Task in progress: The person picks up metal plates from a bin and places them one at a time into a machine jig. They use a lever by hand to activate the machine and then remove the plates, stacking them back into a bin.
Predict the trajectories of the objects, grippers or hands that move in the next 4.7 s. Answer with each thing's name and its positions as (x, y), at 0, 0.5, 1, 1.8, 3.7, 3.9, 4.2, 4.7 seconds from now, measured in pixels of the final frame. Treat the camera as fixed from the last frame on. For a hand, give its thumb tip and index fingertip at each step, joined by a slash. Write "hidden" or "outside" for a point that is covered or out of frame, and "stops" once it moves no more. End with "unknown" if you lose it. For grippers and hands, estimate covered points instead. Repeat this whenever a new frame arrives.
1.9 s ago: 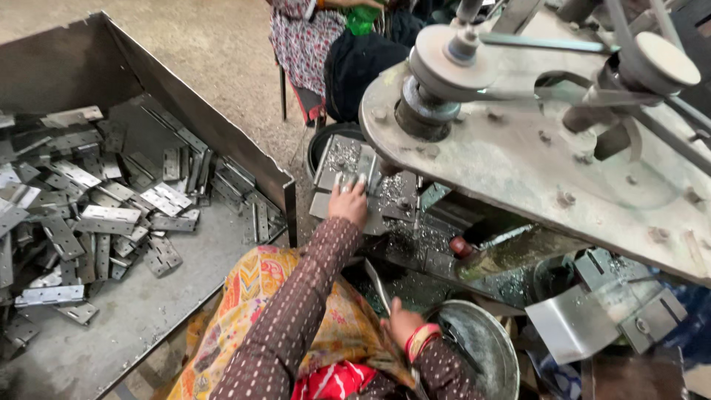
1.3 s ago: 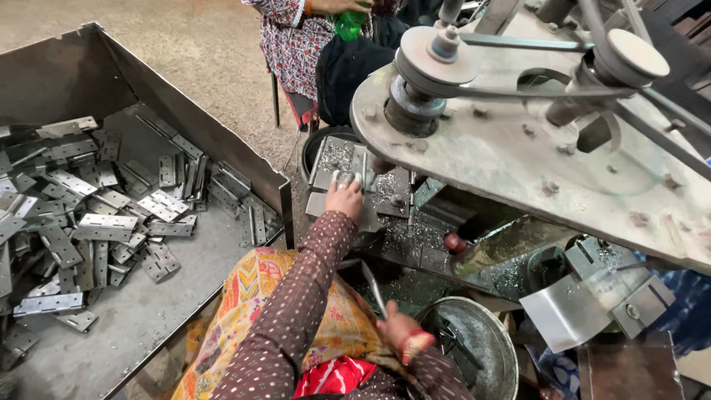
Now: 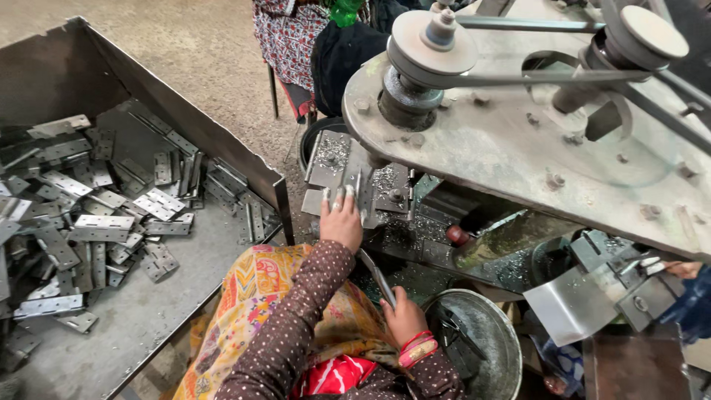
bent metal lever handle: (375, 272) (371, 285) (371, 282) (374, 274) hidden hidden hidden (399, 268)
steel hinge plate: (355, 191) (356, 186) (358, 175) (357, 162) hidden hidden hidden hidden
bunch of steel hinge plates: hidden hidden hidden hidden (128, 237) (125, 213) (122, 211) (136, 272)
left hand: (355, 216)/(351, 201) (354, 211)/(352, 203) (355, 206)/(352, 201) (355, 200)/(354, 194) (181, 256)/(172, 243) (158, 210)/(148, 198) (159, 217)/(152, 203) (176, 288)/(173, 275)
right hand: (383, 300)/(393, 292) (375, 324)/(386, 318) (374, 324)/(386, 318) (384, 318)/(398, 306) unknown

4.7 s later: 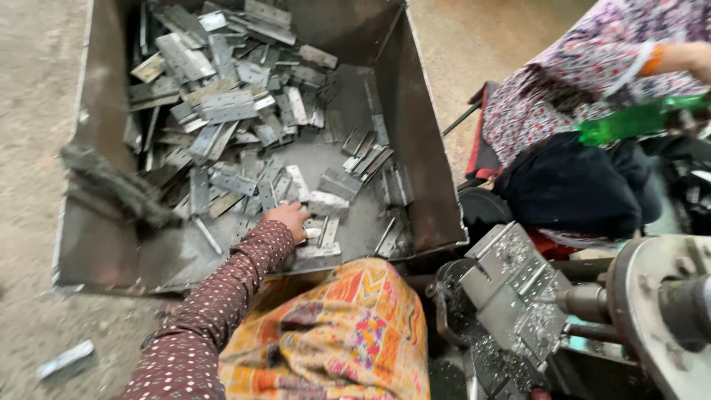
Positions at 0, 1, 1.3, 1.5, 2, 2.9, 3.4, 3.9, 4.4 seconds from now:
bent metal lever handle: (471, 372) (468, 361) (466, 359) (466, 360) (456, 362) (458, 365) (458, 364) (475, 374) (470, 356)
steel hinge plate: hidden hidden hidden (242, 229) (442, 256) (475, 281) (473, 281) (465, 302) (477, 386)
left hand: (302, 230)/(305, 218) (244, 235)/(234, 219) (249, 233)/(243, 215) (239, 222)/(239, 219) (406, 270)/(431, 257) (446, 285)/(463, 270) (445, 282)/(460, 269) (435, 303)/(441, 297) (461, 391)/(462, 376)
right hand: (467, 376)/(478, 377) (465, 393)/(476, 393) (461, 390)/(472, 392) (460, 392)/(470, 393) (448, 394)/(459, 394) (451, 393)/(461, 392) (450, 395)/(461, 393) outside/(480, 388) (484, 396)/(471, 391)

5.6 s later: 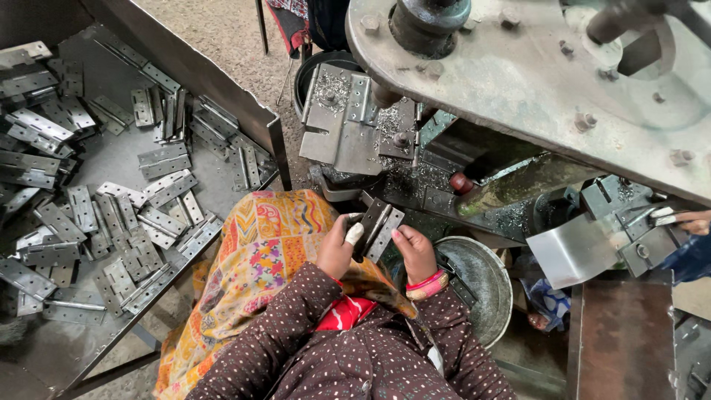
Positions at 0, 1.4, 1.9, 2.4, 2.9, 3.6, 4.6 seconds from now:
bent metal lever handle: (358, 196) (377, 216) (374, 222) (368, 233) (366, 238) (369, 233) (373, 223)
steel hinge plate: (377, 230) (353, 163) (354, 139) (353, 137) (355, 127) (355, 113) (364, 160)
left hand: (360, 228)/(358, 217) (350, 190)/(347, 171) (354, 163)/(350, 147) (350, 162)/(346, 151) (352, 157)/(348, 150) (352, 142)/(351, 133) (359, 176)/(357, 157)
right hand: (394, 232)/(399, 246) (385, 237)/(391, 220) (382, 249)/(392, 230) (380, 268)/(392, 253) (380, 271)/(390, 260) (385, 270)/(394, 263) (384, 256)/(394, 250)

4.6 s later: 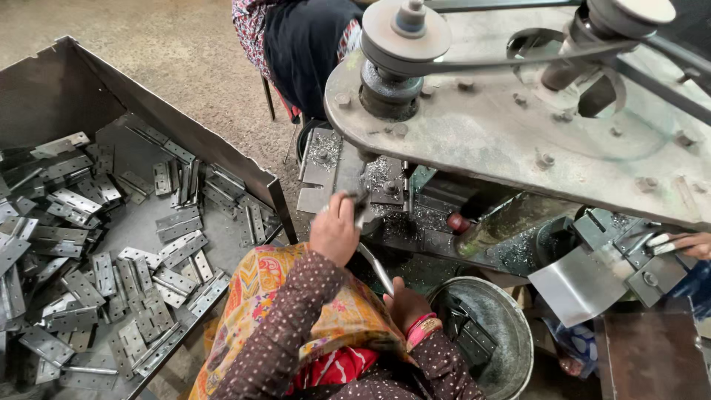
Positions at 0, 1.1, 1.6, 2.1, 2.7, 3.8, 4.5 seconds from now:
bent metal lever handle: (373, 263) (375, 277) (373, 266) (376, 271) (374, 267) (374, 270) (371, 284)
steel hinge plate: (355, 204) (345, 180) (347, 183) (344, 171) (350, 179) (351, 168) (354, 164)
left hand: (352, 219)/(349, 202) (348, 202)/(344, 191) (344, 201)/(342, 191) (330, 184)/(330, 169) (349, 200)/(347, 192) (351, 196)/(346, 190) (355, 190)/(353, 182)
right hand: (386, 296)/(397, 290) (383, 316)/(396, 301) (385, 296)/(398, 297) (391, 308)/(400, 298) (386, 303)/(398, 292) (390, 305)/(400, 295) (379, 299)/(391, 308)

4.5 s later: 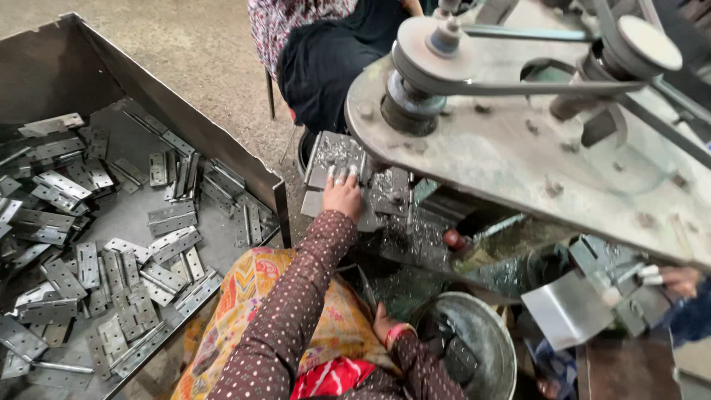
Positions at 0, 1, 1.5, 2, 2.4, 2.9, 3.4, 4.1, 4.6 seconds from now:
bent metal lever handle: (367, 288) (375, 266) (372, 266) (367, 272) (369, 274) (369, 272) (369, 280) (367, 276) (366, 282)
steel hinge plate: hidden (174, 275) (203, 256) (272, 196) (341, 201) (353, 184) (354, 187) (353, 177) (355, 174)
left hand: (360, 193)/(357, 185) (187, 294)/(160, 283) (198, 271)/(190, 257) (257, 230)/(266, 217) (324, 226)/(322, 200) (354, 210)/(349, 201) stops
right hand: (374, 304)/(384, 313) (385, 296)/(394, 280) (383, 296)/(392, 278) (377, 303)/(387, 285) (378, 305)/(387, 286) (379, 305)/(389, 284) (376, 306)/(382, 296) (382, 303)/(389, 298) (380, 306)/(388, 302)

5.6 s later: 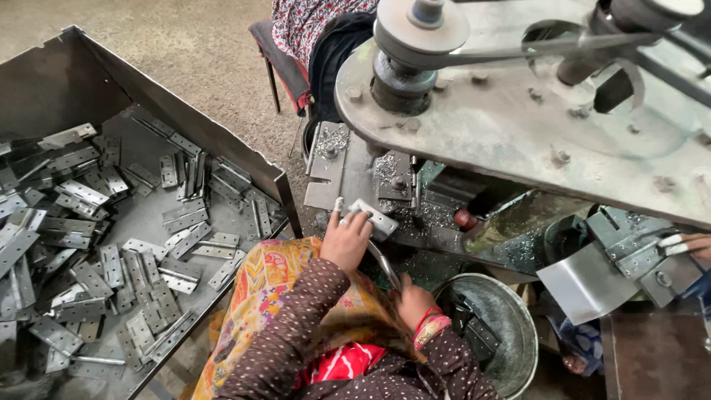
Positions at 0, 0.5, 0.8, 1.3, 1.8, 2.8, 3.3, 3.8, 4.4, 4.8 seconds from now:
bent metal lever handle: (381, 260) (382, 265) (380, 266) (376, 280) (373, 276) (377, 291) (376, 282) (381, 267) (390, 260) (386, 264)
steel hinge plate: (372, 219) (352, 195) (356, 188) (354, 183) (352, 174) (359, 173) (358, 160) (335, 155) hidden hidden
steel hinge plate: hidden hidden hidden hidden hidden hidden hidden hidden (167, 286) (168, 271)
left hand: (364, 229)/(364, 222) (346, 216)/(342, 197) (357, 209)/(351, 195) (352, 204)/(348, 192) (349, 198)/(347, 190) (362, 206)/(357, 199) (359, 195)/(358, 189) (347, 199)/(345, 177) (189, 275)/(174, 265) (178, 275)/(174, 272)
right hand: (391, 290)/(402, 282) (390, 293)/(401, 283) (390, 294)/(400, 284) (382, 329)/(384, 318) (393, 309)/(403, 300) (385, 310)/(398, 315) (384, 311)/(397, 310) (395, 299)/(406, 288) (399, 288)/(409, 280) (394, 292)/(404, 284)

